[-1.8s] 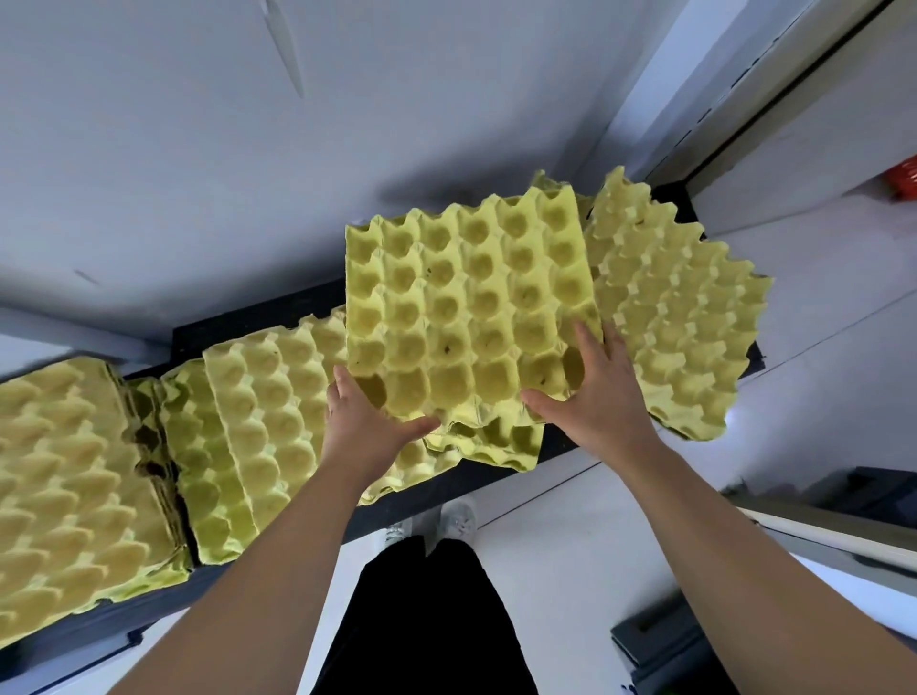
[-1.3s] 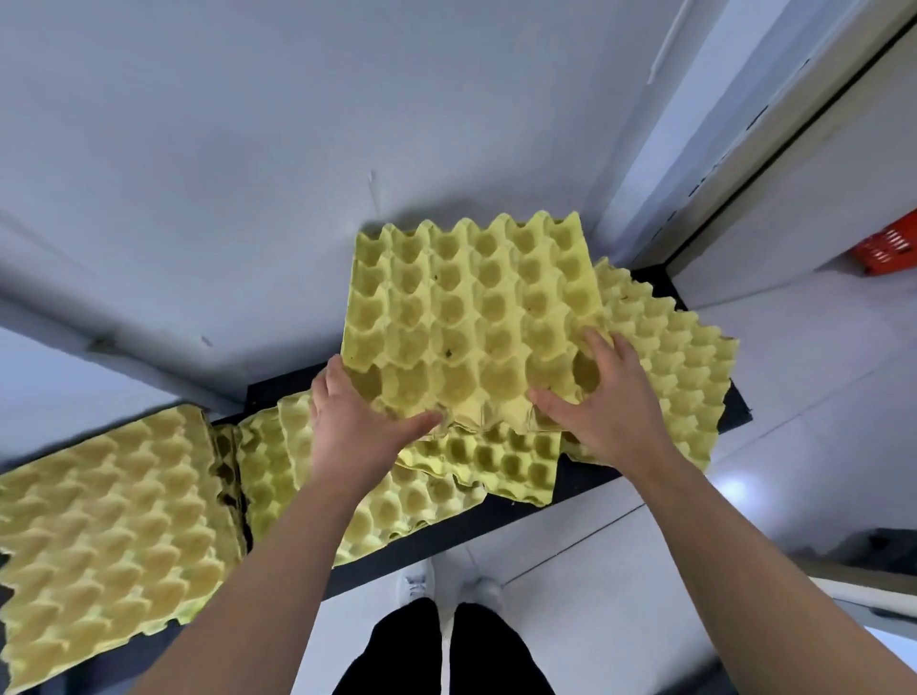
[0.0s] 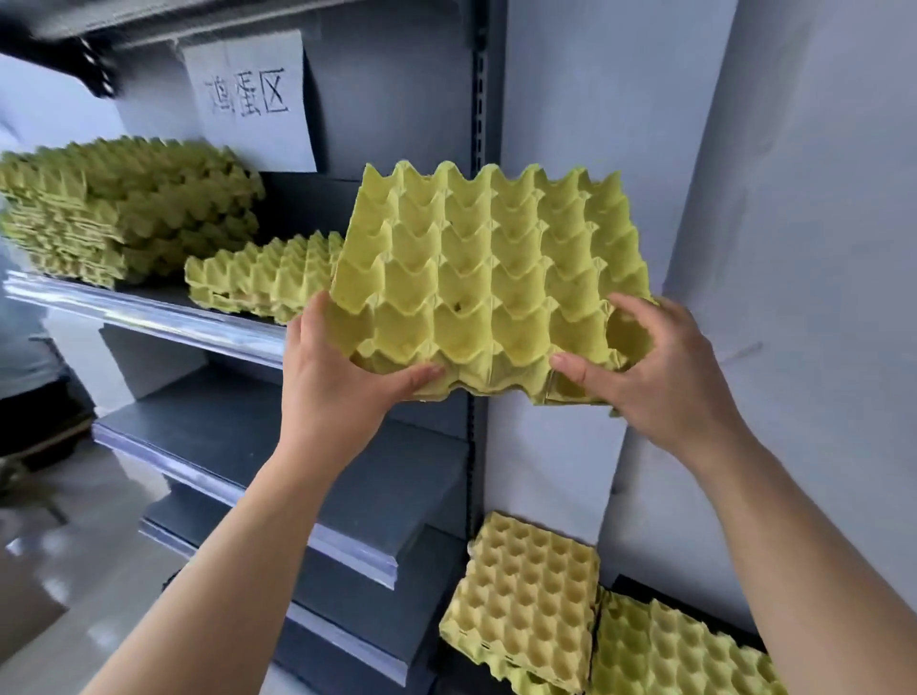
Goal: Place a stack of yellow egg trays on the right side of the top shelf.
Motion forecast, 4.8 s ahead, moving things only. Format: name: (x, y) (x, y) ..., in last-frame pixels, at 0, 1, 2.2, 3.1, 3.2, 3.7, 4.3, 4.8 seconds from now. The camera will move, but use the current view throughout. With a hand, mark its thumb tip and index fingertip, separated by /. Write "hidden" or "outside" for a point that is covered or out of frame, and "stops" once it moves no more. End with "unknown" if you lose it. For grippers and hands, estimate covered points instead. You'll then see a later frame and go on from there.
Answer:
stack of yellow egg trays: (487, 275) (329, 224) (328, 263) stops
left hand: (443, 369)/(330, 280) (247, 232)/(213, 198) (493, 400)/(511, 377) outside outside outside outside outside
right hand: (555, 362)/(606, 290) (317, 250)/(377, 203) (589, 436)/(628, 410) outside outside outside outside outside

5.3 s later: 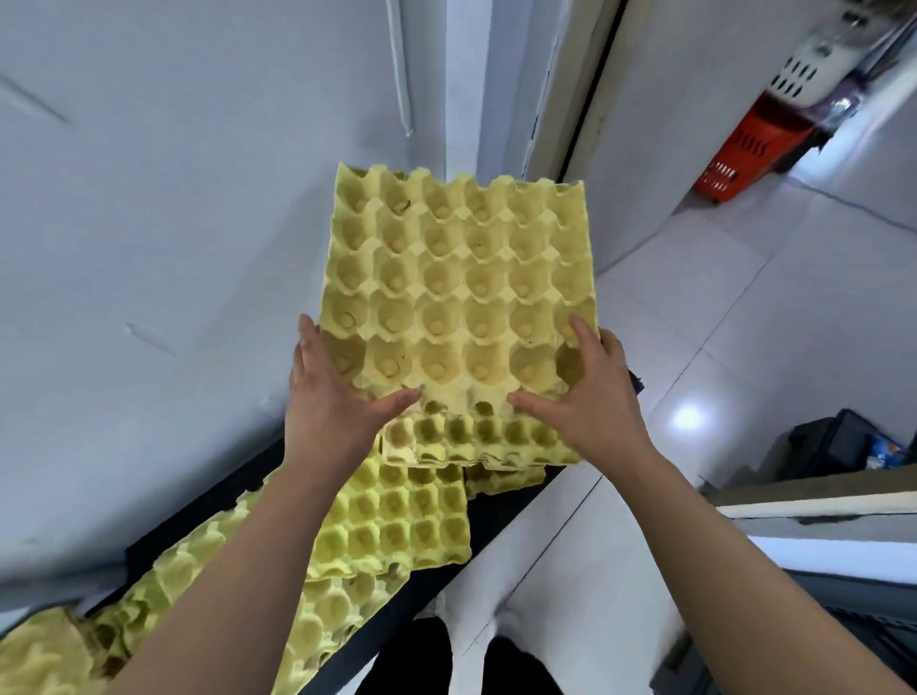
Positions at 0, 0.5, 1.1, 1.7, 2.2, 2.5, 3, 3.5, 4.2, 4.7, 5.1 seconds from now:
stack of yellow egg trays: (458, 291) (174, 362) hidden hidden hidden hidden hidden hidden hidden hidden hidden
left hand: (420, 388)/(303, 306) (170, 669)/outside unknown
right hand: (507, 392)/(573, 307) (342, 566)/(382, 342) unknown

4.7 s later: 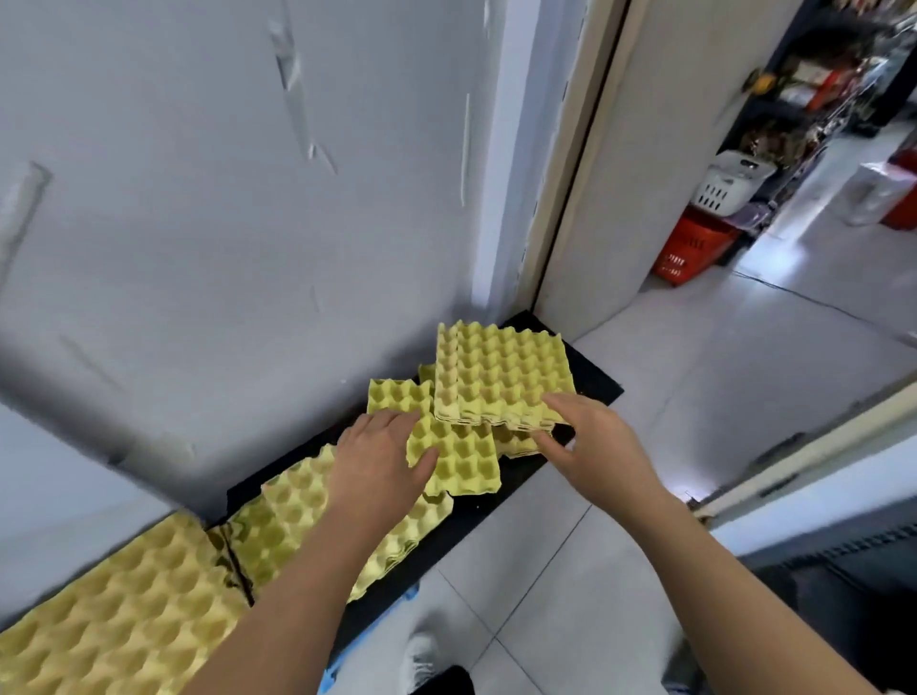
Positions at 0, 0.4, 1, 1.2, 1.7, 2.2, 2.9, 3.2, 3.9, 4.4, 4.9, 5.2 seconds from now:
stack of yellow egg trays: (509, 373) (509, 373) (509, 373) (517, 357) (523, 348) (520, 351) (519, 299) (488, 258) outside hidden hidden hidden
left hand: (435, 446)/(419, 414) (481, 389)/(467, 366) (489, 397)/(457, 374) (489, 403)/(453, 380) (491, 395)/(456, 370) (496, 396)/(455, 377) (490, 357)/(445, 326) (461, 328)/(401, 291) outside unknown
right hand: (532, 427)/(539, 389) (558, 387)/(568, 361) (547, 406)/(558, 375) (543, 414)/(554, 380) (549, 407)/(564, 368) (548, 397)/(564, 360) (550, 353)/(572, 307) (531, 323)/(549, 268) (262, 376)/(234, 217) unknown

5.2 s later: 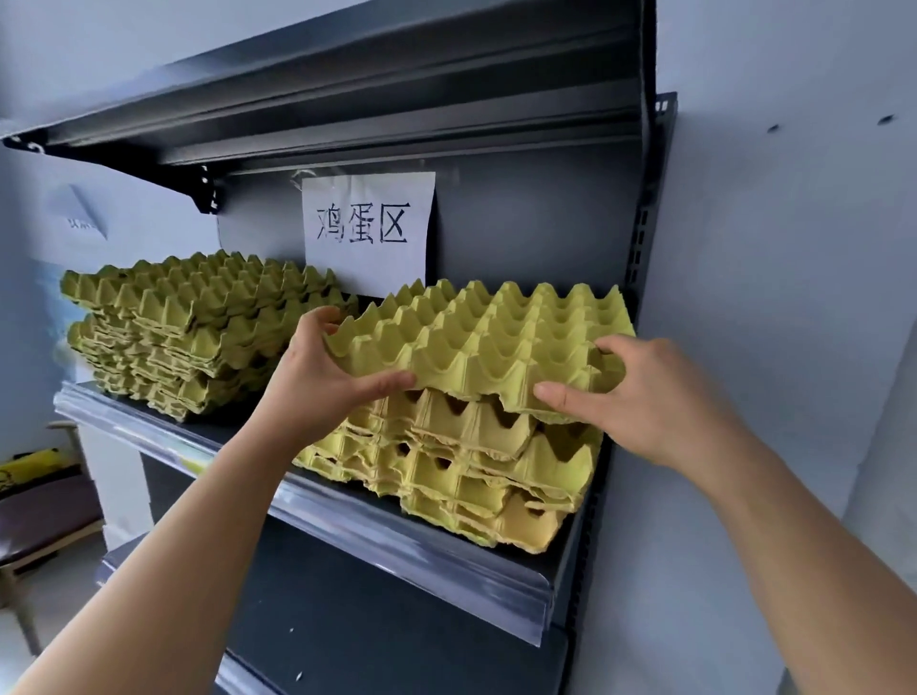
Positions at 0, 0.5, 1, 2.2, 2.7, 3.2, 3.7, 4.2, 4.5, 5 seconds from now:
stack of yellow egg trays: (480, 344) (493, 366) (448, 412) stops
left hand: (418, 380)/(343, 308) (397, 379)/(356, 336) (442, 406)/(444, 376) outside outside outside outside outside outside outside
right hand: (532, 393)/(587, 337) (491, 400)/(566, 361) (573, 438)/(628, 401) outside unknown

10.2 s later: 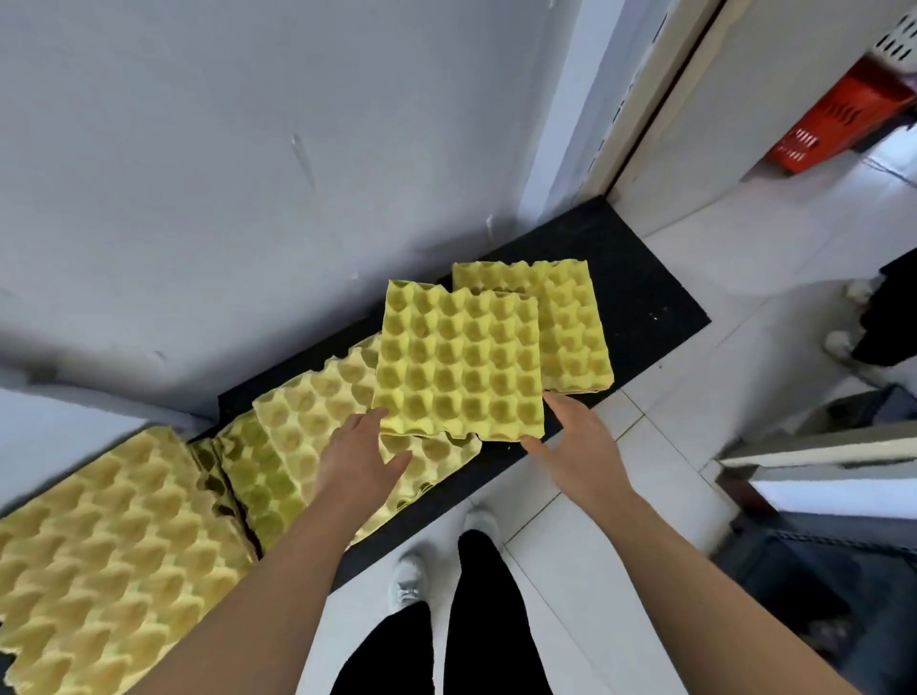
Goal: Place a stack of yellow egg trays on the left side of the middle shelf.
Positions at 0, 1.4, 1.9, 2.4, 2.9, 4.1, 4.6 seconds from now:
stack of bright yellow egg trays: (458, 361) (412, 314) (166, 593) hidden hidden hidden hidden
left hand: (409, 445)/(385, 402) (387, 418)/(284, 374) outside unknown
right hand: (522, 435)/(544, 385) (479, 408)/(521, 329) (386, 643)/(390, 456) unknown

